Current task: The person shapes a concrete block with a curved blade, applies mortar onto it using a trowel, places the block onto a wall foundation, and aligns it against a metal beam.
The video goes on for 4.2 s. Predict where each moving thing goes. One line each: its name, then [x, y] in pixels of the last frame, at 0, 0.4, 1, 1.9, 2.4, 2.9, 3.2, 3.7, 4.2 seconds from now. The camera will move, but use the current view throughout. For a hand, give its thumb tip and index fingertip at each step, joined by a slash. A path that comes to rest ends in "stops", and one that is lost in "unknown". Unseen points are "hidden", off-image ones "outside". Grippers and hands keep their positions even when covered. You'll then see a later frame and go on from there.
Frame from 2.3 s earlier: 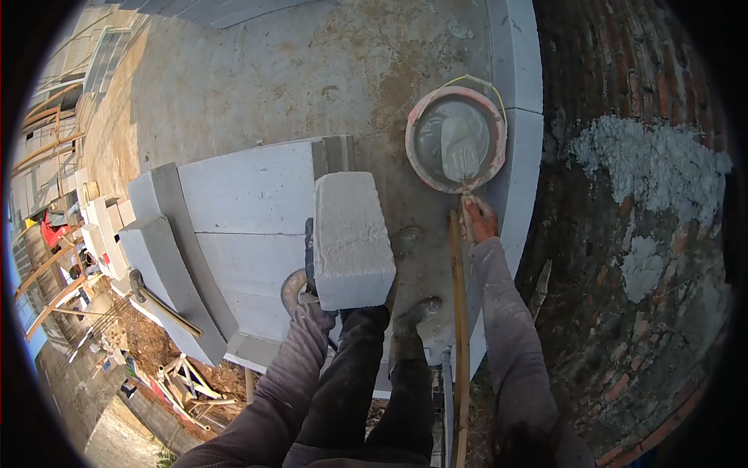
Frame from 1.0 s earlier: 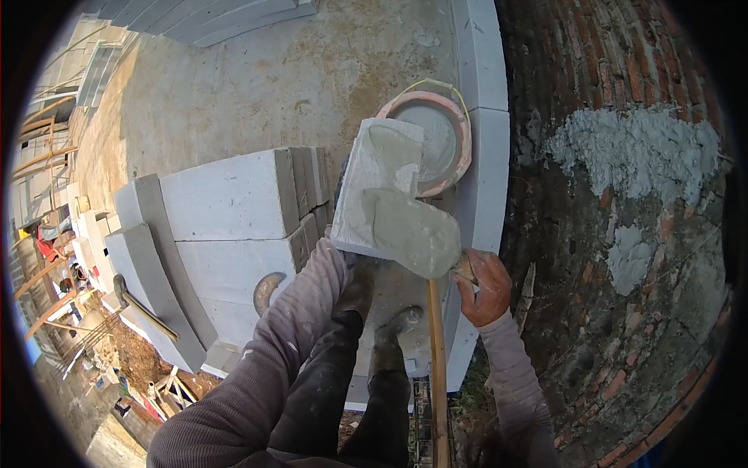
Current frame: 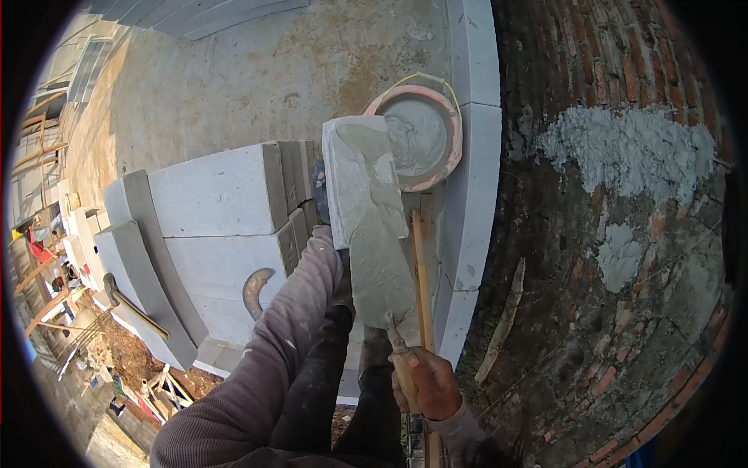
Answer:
small gray concrete block: hidden hidden hidden outside outside [413, 467] [453, 436] [445, 416] [437, 399]
wooden-handled trowel: [388, 298] [432, 273] [414, 176] [414, 176] [414, 176] hidden hidden hidden hidden
right hand: [416, 354]/[395, 360] [442, 312]/[425, 318] [421, 382]/[479, 338] outside outside [399, 465]/[424, 466] [383, 406]/[402, 407] [394, 406]/[414, 402] [392, 400]/[415, 395]

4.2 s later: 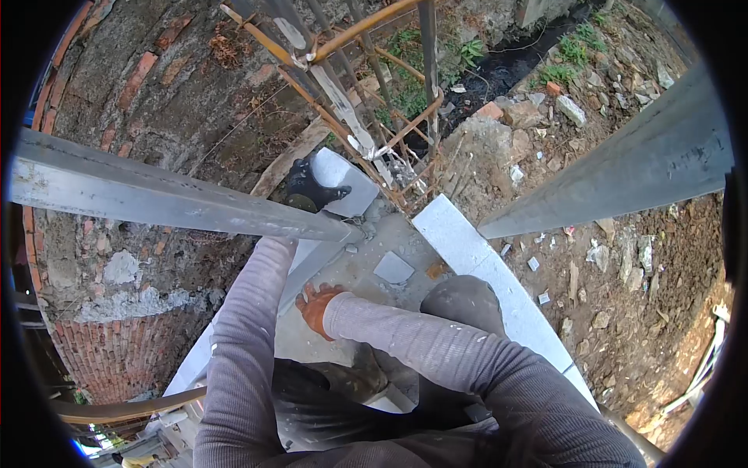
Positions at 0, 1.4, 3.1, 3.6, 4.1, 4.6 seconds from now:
small gray concrete block: [345, 183] [360, 193] [351, 196] [335, 179] [215, 209] [179, 384]
left hand: [345, 189]/[316, 151] [364, 195]/[346, 165] [350, 188]/[324, 164] [323, 166]/[307, 158] [182, 208]/[206, 195] [175, 415]/[180, 392]
right hand: [338, 327]/[302, 295] [303, 322]/[291, 299] [299, 330]/[286, 306] [302, 321]/[289, 298] [320, 322]/[306, 288] [312, 307]/[317, 304]

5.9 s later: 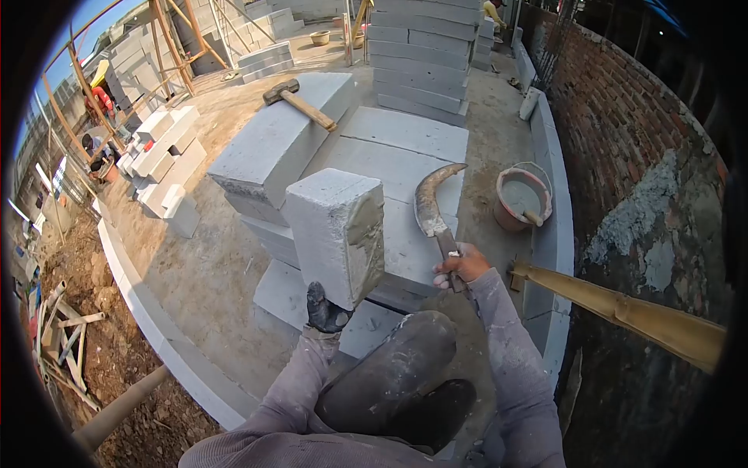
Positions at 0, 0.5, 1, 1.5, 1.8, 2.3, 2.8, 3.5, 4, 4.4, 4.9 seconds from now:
small gray concrete block: [335, 234] [345, 240] [394, 236] [454, 247] [412, 228] [410, 210] [447, 226] stops
curved sickle blade: [431, 216] [506, 245] [518, 252] [543, 247] [535, 254] [543, 266] [544, 220] [489, 207] [495, 152] [504, 151] [502, 211]
left hand: [315, 279]/[335, 253] [332, 290]/[340, 266] [360, 278]/[360, 250] [413, 277]/[414, 247] [381, 269]/[404, 248] [390, 242]/[391, 213] [447, 265]/[422, 210] stops
right hand: [439, 264]/[441, 258] [490, 304]/[496, 288] [491, 314]/[497, 301] [504, 313]/[513, 295] [502, 319]/[511, 301] [506, 329]/[514, 319] [527, 302]/[533, 303] [502, 278]/[515, 261] [509, 234]/[523, 217] [507, 219]/[519, 209] [502, 278]/[519, 254]

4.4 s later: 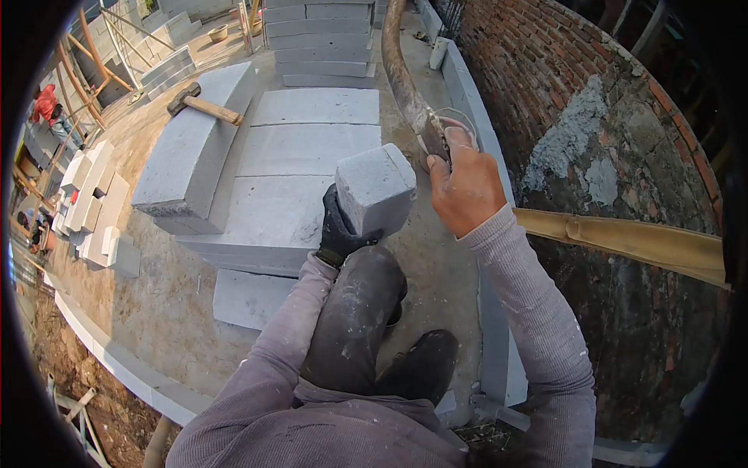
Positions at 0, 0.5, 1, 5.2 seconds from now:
curved sickle blade: [409, 99] [410, 158] [435, 118] [390, 135]
right hand: [430, 166]/[442, 154] [441, 225]/[452, 198] [451, 197]/[464, 173] [430, 186]/[438, 169]

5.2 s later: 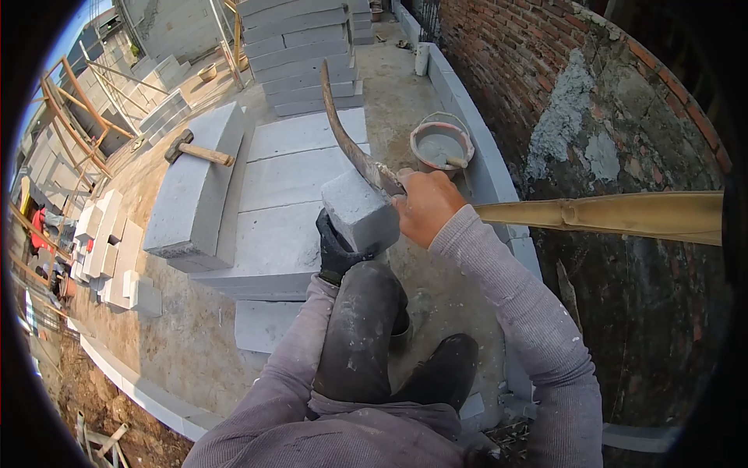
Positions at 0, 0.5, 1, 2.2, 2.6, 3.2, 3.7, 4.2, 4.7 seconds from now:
small gray concrete block: hidden hidden hidden [370, 211] [359, 209] [355, 209] [339, 209] [335, 211] [348, 206]
curved sickle blade: [360, 156] [406, 139] [380, 168] [386, 170] [420, 169] [436, 188] [385, 187] [390, 159] [391, 160]
right hand: [406, 198]/[412, 179] [423, 232]/[433, 206] [426, 224]/[432, 207] [426, 232]/[431, 213] [451, 232]/[450, 219] [437, 232]/[432, 238] [412, 229]/[411, 232] [416, 189]/[406, 189] [415, 190]/[409, 194]

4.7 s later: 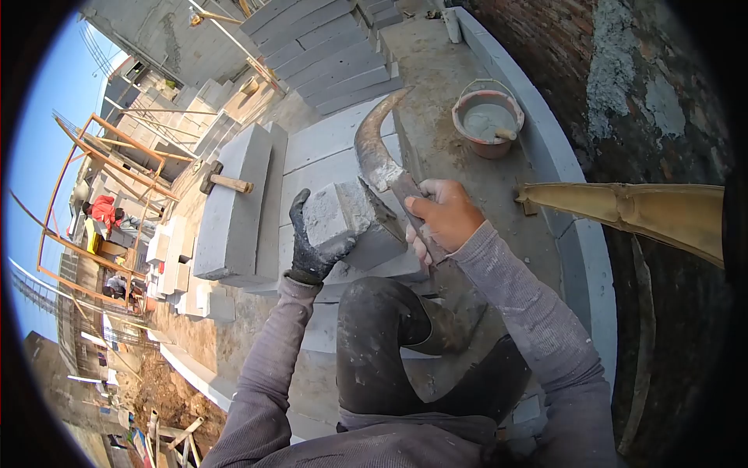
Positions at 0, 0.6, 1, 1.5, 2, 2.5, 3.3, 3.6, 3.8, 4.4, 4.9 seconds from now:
curved sickle blade: [379, 166] [364, 184] [351, 193] [372, 145] [340, 190] [327, 141] [327, 145] [339, 162] [347, 165] [361, 151] [364, 179]
right hand: [411, 199]/[412, 202] [396, 208]/[399, 213] [383, 227]/[389, 231] [387, 202]/[395, 196] [375, 204]/[385, 201] [370, 212]/[381, 195] [368, 215]/[379, 195] [376, 204]/[388, 187] [384, 204]/[393, 200] [386, 202]/[395, 197] [396, 241]/[404, 226]

